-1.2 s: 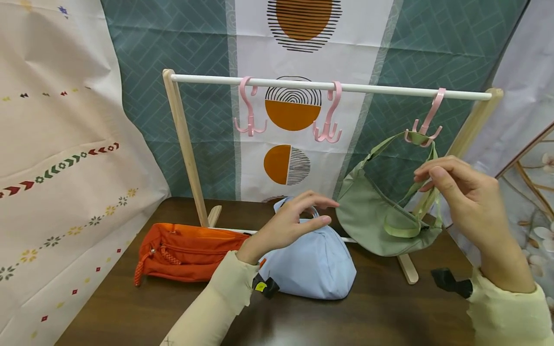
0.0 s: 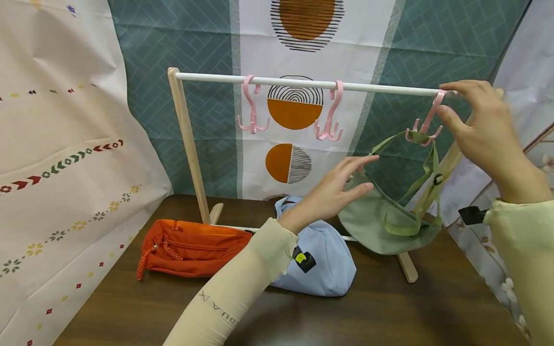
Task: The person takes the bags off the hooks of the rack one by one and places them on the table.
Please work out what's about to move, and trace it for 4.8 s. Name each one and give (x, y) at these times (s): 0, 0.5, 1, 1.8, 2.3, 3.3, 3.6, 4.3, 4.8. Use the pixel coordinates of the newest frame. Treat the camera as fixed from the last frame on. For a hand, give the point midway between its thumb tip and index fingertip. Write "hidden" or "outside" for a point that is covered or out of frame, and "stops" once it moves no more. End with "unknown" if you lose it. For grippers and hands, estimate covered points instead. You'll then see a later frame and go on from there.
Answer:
green shoulder bag: (381, 217) (381, 217) (381, 217) (381, 217) (379, 218) (385, 209) (382, 210) (377, 207) (374, 208)
left hand: (374, 170) (386, 146) (398, 135) (391, 136) (377, 149) (414, 114) (412, 116) (403, 115) (397, 109)
right hand: (441, 95) (434, 91) (432, 90) (424, 91) (425, 90) (426, 90) (425, 90) (448, 92) (440, 151)

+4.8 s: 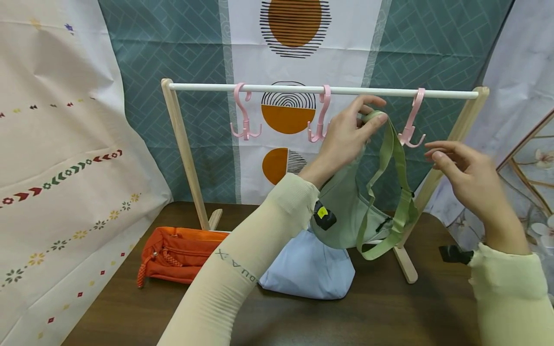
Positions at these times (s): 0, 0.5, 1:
right hand: (429, 150) (406, 202) (393, 221)

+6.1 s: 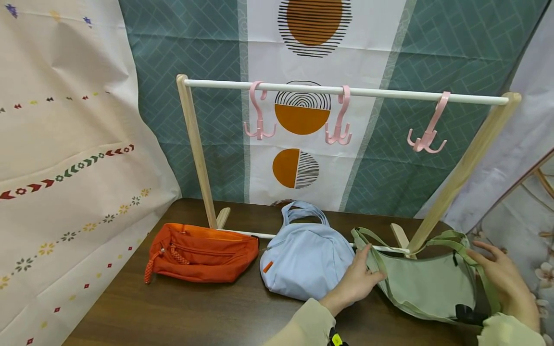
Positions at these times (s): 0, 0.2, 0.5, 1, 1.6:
left hand: (378, 257) (381, 257) (380, 256) (374, 240) unknown

